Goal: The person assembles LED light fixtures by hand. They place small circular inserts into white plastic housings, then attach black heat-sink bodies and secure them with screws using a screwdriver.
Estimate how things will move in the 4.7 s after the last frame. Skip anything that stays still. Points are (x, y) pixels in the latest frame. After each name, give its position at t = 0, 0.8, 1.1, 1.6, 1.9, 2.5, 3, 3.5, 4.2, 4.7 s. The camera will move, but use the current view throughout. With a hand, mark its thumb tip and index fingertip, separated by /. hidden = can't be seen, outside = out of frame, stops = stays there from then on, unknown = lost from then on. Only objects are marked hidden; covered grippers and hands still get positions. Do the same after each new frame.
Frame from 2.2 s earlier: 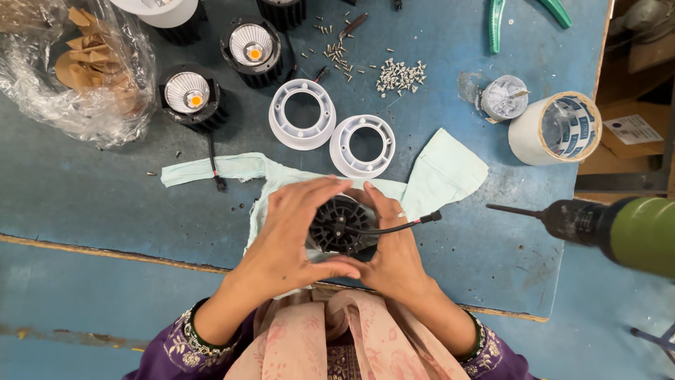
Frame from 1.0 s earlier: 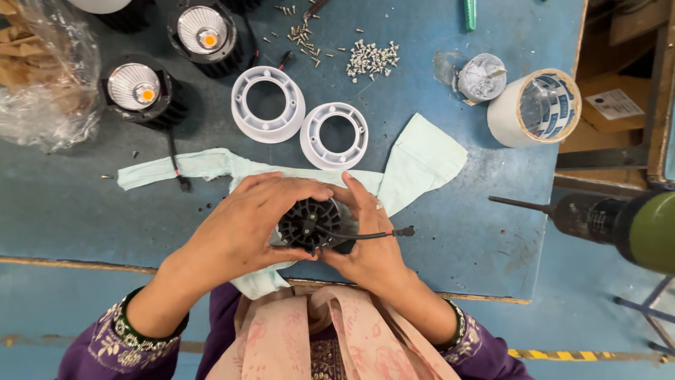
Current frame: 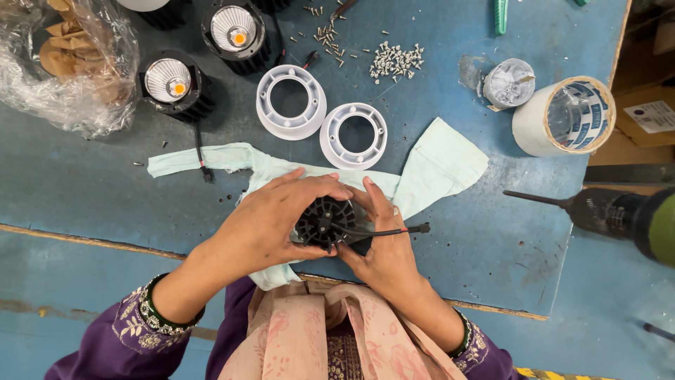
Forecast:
black finned LED heat-sink body with wire: (325, 223) (329, 218) (342, 221) (336, 223) (332, 224) (399, 195) (386, 214) (385, 211) (422, 231) (423, 235)
small silver reflector cup: hidden hidden hidden hidden hidden (390, 205) (382, 216) (380, 213) (414, 243) (416, 248)
left hand: (330, 256)/(345, 194) (331, 276)/(342, 178) (316, 263)/(312, 180) (317, 256)/(289, 170) (312, 257)/(288, 174) (293, 259)/(268, 171) (355, 269)/(340, 209) (377, 274)/(368, 186) (403, 286)/(406, 230) (404, 288)/(417, 237)
right hand: (335, 242)/(370, 180) (333, 253)/(375, 179) (333, 254)/(383, 175) (317, 249)/(348, 187) (315, 257)/(343, 193) (451, 195)/(396, 156) (449, 192)/(390, 171) (444, 192)/(395, 176) (452, 203)/(426, 190) (456, 194)/(434, 189)

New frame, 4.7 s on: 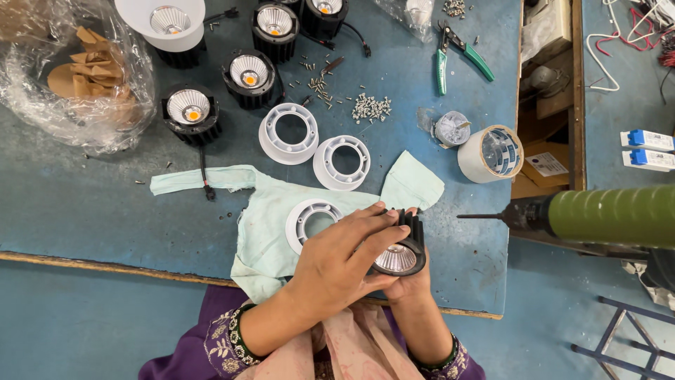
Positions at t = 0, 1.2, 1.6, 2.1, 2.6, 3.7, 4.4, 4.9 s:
black finned LED heat-sink body with wire: (399, 245) (392, 224) (391, 229) (392, 233) (394, 236) (398, 246) (391, 233) (397, 233)
small silver reflector cup: (394, 256) (378, 226) (374, 231) (370, 235) (372, 239) (375, 249) (381, 237) (395, 242)
left hand: (392, 281)/(402, 228) (385, 253)/(372, 208) (379, 251)/(365, 213) (373, 252)/(363, 214) (376, 258)/(366, 219) (377, 270)/(366, 229) (389, 258)/(374, 210) (398, 273)/(391, 221)
right hand: (417, 219)/(400, 214) (413, 242)/(410, 195) (402, 250)/(409, 200) (396, 256)/(410, 205) (398, 263)/(415, 208) (400, 271)/(420, 216) (431, 241)/(407, 197) (439, 225)/(398, 198)

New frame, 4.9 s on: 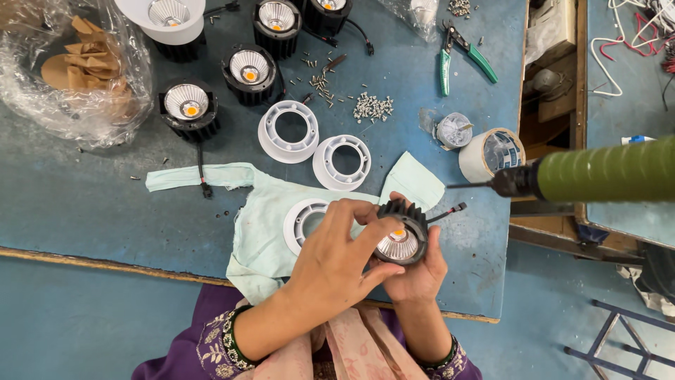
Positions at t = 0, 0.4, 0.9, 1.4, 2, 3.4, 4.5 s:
black finned LED heat-sink body with wire: (400, 233) (395, 234) (394, 236) (390, 242) (357, 264) (346, 260) (363, 274)
small silver reflector cup: (398, 243) (392, 245) (389, 247) (385, 254) (345, 268) (334, 259) (351, 272)
left hand: (400, 274)/(395, 221) (402, 272)/(390, 224) (397, 273)/(389, 227) (386, 275)/(385, 233) (360, 307)/(345, 243) (341, 281)/(329, 239) (354, 321)/(350, 232)
right hand: (442, 227)/(401, 199) (438, 223)/(393, 199) (430, 228)/(391, 199) (425, 234)/(385, 204) (426, 248)/(406, 212) (335, 274)/(347, 225) (343, 311)/(357, 235)

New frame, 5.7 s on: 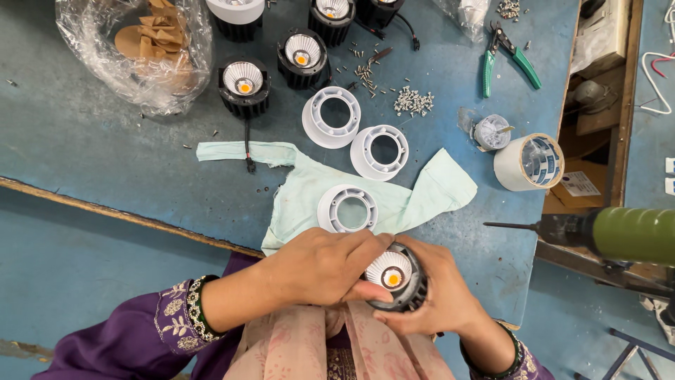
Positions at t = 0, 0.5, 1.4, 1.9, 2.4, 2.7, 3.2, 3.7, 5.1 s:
black finned LED heat-sink body with wire: (394, 278) (398, 274) (365, 267) (372, 242) (370, 249) (361, 249) (263, 161) (277, 183) (280, 202)
small silver reflector cup: (388, 271) (381, 243) (344, 254) (326, 259) (323, 264) (315, 265) (279, 215) hidden hidden
small flat dark metal tool: (380, 55) (380, 55) (380, 55) (380, 55) (380, 55) (380, 55) (380, 55) hidden (313, 180)
left hand: (388, 301)/(388, 234) (380, 317)/(395, 264) (353, 299)/(349, 214) (358, 274)/(352, 209) (353, 282)/(356, 222) (348, 282)/(341, 220) (286, 189)/(291, 149) (324, 224)/(294, 157) (318, 233)/(294, 173)
right hand: (381, 313)/(386, 246) (398, 316)/(381, 255) (349, 319)/(367, 223) (351, 270)/(384, 224) (355, 281)/(383, 232) (344, 281)/(368, 228) (402, 45)/(393, 36) (386, 48)/(389, 36) (327, 183)/(315, 177)

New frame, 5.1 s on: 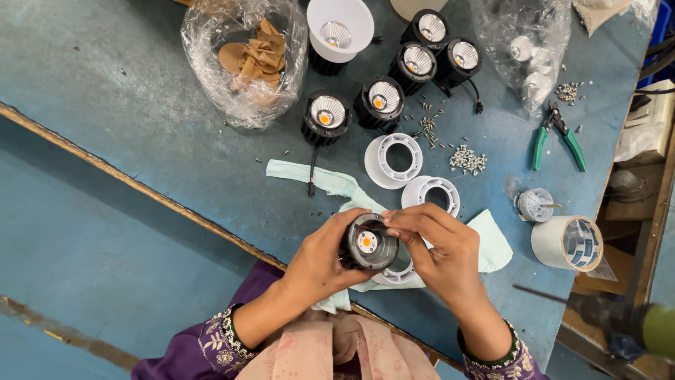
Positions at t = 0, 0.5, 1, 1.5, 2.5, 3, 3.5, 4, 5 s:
black finned LED heat-sink body with wire: (369, 243) (369, 246) (360, 229) (350, 244) stops
black finned LED heat-sink body with wire: (326, 117) (326, 117) (326, 117) (326, 117) (337, 172) (335, 171) (338, 181) (334, 185) (337, 208)
small silver reflector cup: hidden hidden hidden (288, 141) (298, 186) (305, 192) hidden hidden hidden
small flat dark metal tool: (388, 223) (385, 227) (445, 225) (445, 231) (441, 233) hidden hidden hidden hidden
left hand: (373, 271)/(366, 210) (372, 273)/(364, 213) (363, 260)/(354, 199) (328, 156)/(299, 86) (342, 206)/(326, 137) (338, 199)/(334, 137) (327, 209)/(331, 177) (322, 206)/(330, 194) (319, 226)/(332, 213)
right hand: (398, 228)/(391, 221) (397, 231)/(387, 223) (461, 225)/(468, 218) (458, 232)/(462, 224) (447, 235)/(453, 225) (445, 219)/(434, 216) (367, 200)/(368, 173) (344, 213)/(358, 169) (347, 239)/(342, 176)

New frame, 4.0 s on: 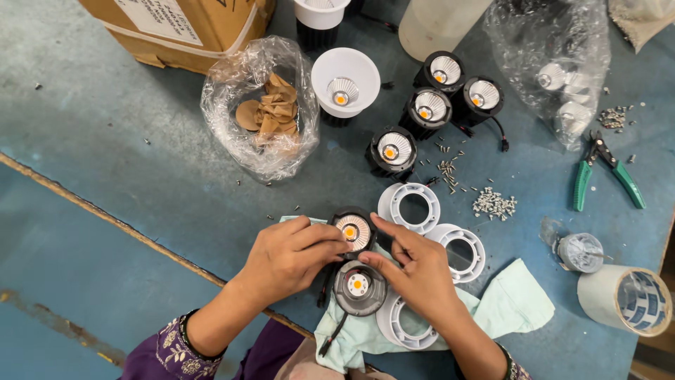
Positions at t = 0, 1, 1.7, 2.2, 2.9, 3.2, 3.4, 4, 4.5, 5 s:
black finned LED heat-sink body with wire: (351, 232) (358, 245) (358, 245) (369, 240) (361, 242) (362, 240) (361, 239) (366, 232) (366, 235) (360, 235)
left hand: (338, 256)/(345, 245) (335, 275)/(348, 262) (335, 271)/(347, 261) (362, 272)/(368, 216) (355, 268)/(363, 221) (356, 266)/(362, 216) (354, 266)/(358, 216) (366, 251)/(361, 209) (368, 253)/(363, 223) (337, 218)/(332, 182)
right hand: (362, 261)/(376, 216) (364, 288)/(360, 222) (367, 285)/(365, 217) (365, 268)/(369, 201) (366, 265)/(367, 205) (366, 262)/(367, 199) (365, 261)/(365, 200) (356, 260)/(366, 198) (358, 264)/(365, 202) (391, 257)/(401, 202)

